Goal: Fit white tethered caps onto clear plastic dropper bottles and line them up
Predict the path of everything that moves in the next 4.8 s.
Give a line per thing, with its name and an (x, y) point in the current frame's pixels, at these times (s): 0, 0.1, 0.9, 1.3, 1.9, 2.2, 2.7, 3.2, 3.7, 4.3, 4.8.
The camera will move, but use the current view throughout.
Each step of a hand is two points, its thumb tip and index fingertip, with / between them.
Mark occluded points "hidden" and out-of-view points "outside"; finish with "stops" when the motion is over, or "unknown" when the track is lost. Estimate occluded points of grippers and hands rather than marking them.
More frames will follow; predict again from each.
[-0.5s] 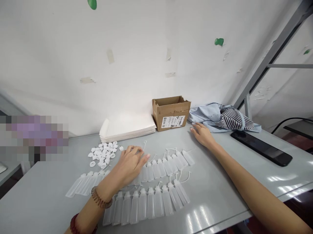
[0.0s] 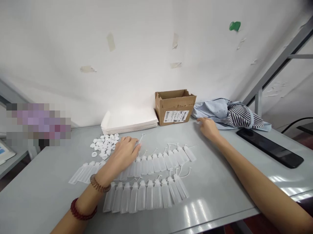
clear plastic dropper bottle: (199, 122) (198, 123) (193, 124) (160, 135) (161, 144) (162, 147) (162, 147) (162, 144) (157, 154) (158, 158) (157, 156)
thin white plastic tether: (140, 140) (141, 140) (144, 133) (136, 131) (144, 145) (146, 150) (149, 151) (154, 151) (151, 146) (165, 145) (161, 146)
left hand: (140, 144)/(139, 143) (139, 143)/(137, 145) (144, 137)/(142, 141) (136, 140)/(136, 145) (134, 149)/(137, 153) (138, 150)/(142, 155) (142, 153)/(146, 158) (149, 158)/(154, 162) (157, 161)/(153, 142) (154, 161)/(157, 147) (153, 161)/(155, 147)
right hand: (195, 125)/(196, 121) (195, 125)/(196, 121) (192, 125)/(186, 121) (161, 137)/(152, 134) (159, 146)/(154, 138) (158, 148)/(153, 137) (159, 146)/(151, 139) (158, 145)/(155, 140) (157, 147)/(155, 144) (155, 147)/(155, 149) (165, 144)/(163, 137)

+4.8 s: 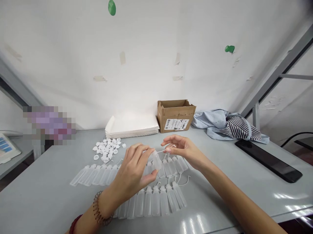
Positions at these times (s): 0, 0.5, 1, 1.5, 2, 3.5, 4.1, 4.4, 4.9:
clear plastic dropper bottle: (156, 161) (158, 162) (158, 162) (158, 163) (161, 165) (178, 180) (187, 195) (187, 195) (186, 192)
thin white plastic tether: (162, 151) (164, 152) (163, 153) (165, 150) (165, 154) (175, 162) (184, 175) (188, 181) (186, 179)
left hand: (153, 165)/(155, 151) (154, 167)/(157, 153) (154, 166)/(157, 152) (154, 166)/(156, 152) (157, 169)/(160, 155) (175, 188)/(177, 171) (187, 203)/(183, 190) (185, 201)/(181, 191) (185, 203)/(180, 191)
right hand: (165, 149)/(163, 143) (169, 149)/(170, 149) (168, 153)/(167, 150) (173, 149)/(172, 145) (169, 144)/(166, 141) (179, 170)/(176, 175) (191, 187)/(187, 189) (191, 185)/(186, 188) (192, 178)/(182, 175)

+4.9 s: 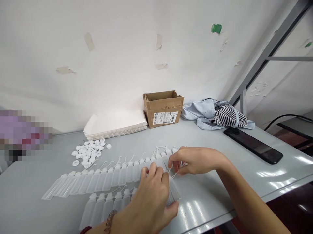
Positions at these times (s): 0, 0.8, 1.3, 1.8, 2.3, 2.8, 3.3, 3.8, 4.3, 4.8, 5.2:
thin white plastic tether: (174, 175) (178, 172) hidden hidden hidden hidden hidden hidden hidden (176, 177) (166, 174)
left hand: (174, 200)/(169, 188) (168, 202)/(167, 184) (147, 191)/(144, 175) (189, 209)/(171, 186) (182, 200)/(170, 188) (178, 196)/(168, 186) (178, 195)/(169, 184) (177, 195)/(167, 187) (179, 200)/(167, 189) (156, 195)/(150, 189) (97, 147)/(99, 148)
right hand: (180, 174)/(170, 172) (179, 166)/(180, 167) (172, 187)/(169, 178) (178, 175)/(173, 179) (180, 177)/(175, 183) (179, 181)/(176, 182) (180, 199)/(172, 181) (181, 196)/(175, 181) (179, 195)/(176, 182) (177, 191)/(175, 178) (173, 188)/(175, 179)

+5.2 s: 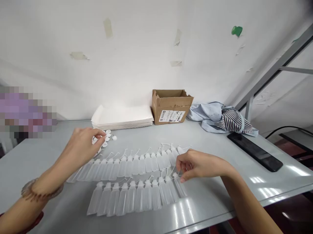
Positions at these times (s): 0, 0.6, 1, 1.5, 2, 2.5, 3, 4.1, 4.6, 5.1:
clear plastic dropper bottle: (180, 187) (180, 187) (180, 185) (182, 188) (183, 189) (160, 158) (151, 155) (151, 165) stops
small white round cap: (114, 138) (114, 138) (118, 138) (118, 139) (145, 145) (146, 150) (140, 150) (145, 159) (143, 163) (145, 161)
left hand: (107, 137)/(108, 139) (115, 137)/(115, 135) (119, 139)/(117, 139) (120, 139)/(118, 141) (145, 146)/(144, 146) (147, 149)/(148, 152) (143, 148)/(144, 154) (147, 156)/(143, 163) (147, 154)/(131, 170) (143, 155)/(144, 162)
right hand: (180, 184)/(182, 175) (181, 188)/(182, 180) (183, 197)/(173, 175) (184, 206)/(175, 178) (186, 205)/(176, 182) (159, 169)/(150, 146) (147, 160)/(142, 150) (146, 169)/(148, 172) (144, 173)/(147, 173) (143, 172)/(153, 175)

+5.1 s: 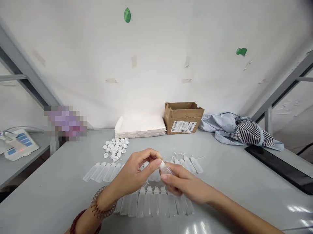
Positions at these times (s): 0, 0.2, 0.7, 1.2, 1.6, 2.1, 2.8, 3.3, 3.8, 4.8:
clear plastic dropper bottle: (188, 205) (188, 205) (188, 205) (188, 205) (188, 205) (188, 205) (188, 205) (188, 205) (188, 205) (191, 164)
clear plastic dropper bottle: (166, 171) (167, 169) (166, 178) (168, 174) (165, 175) (167, 175) (181, 136) stops
thin white plastic tether: hidden (163, 152) (162, 155) (162, 158) (165, 154) (167, 155) (171, 140) (173, 133) stops
small white round cap: (162, 165) (163, 166) (162, 173) (163, 169) (162, 172) (160, 170) (175, 132) (176, 139) stops
left hand: (161, 160)/(161, 166) (162, 158)/(157, 169) (162, 165)/(160, 173) (161, 164)/(159, 171) (159, 167)/(153, 179) (159, 169)/(157, 174) (125, 138)/(125, 134) (124, 152)/(125, 152) (127, 150)/(126, 154) (128, 150)/(128, 156)
right hand: (161, 175)/(169, 180) (165, 171)/(165, 175) (159, 184)/(165, 188) (160, 179)/(168, 183) (165, 178)/(166, 181) (160, 178)/(165, 180) (179, 136)/(178, 128) (186, 146)/(189, 152) (187, 195)/(181, 179) (190, 179)/(187, 151)

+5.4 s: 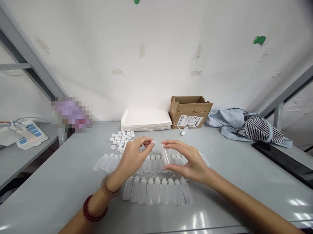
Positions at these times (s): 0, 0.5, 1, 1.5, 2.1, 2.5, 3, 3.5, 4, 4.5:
clear plastic dropper bottle: (166, 158) (165, 161) (166, 166) (165, 161) (164, 163) (164, 161) (168, 152) (170, 156) (171, 156) (169, 157)
small white round cap: (153, 142) (160, 146) (160, 151) (160, 144) (160, 147) (160, 147) (159, 146) (160, 150) (161, 152) (161, 154)
left hand: (152, 142)/(153, 142) (158, 146)/(160, 145) (161, 148)/(161, 149) (160, 143)/(163, 137) (161, 145)/(159, 148) (162, 145)/(158, 149) (160, 145)/(155, 146) (163, 150)/(161, 148) (162, 152)/(162, 147) (164, 153)/(163, 162)
right hand: (165, 168)/(163, 147) (163, 176)/(162, 154) (166, 182)/(161, 159) (167, 173)/(163, 156) (168, 171)/(163, 156) (167, 169)/(163, 156) (174, 155)/(168, 147) (168, 157)/(167, 164) (170, 152)/(170, 167) (173, 161)/(165, 153)

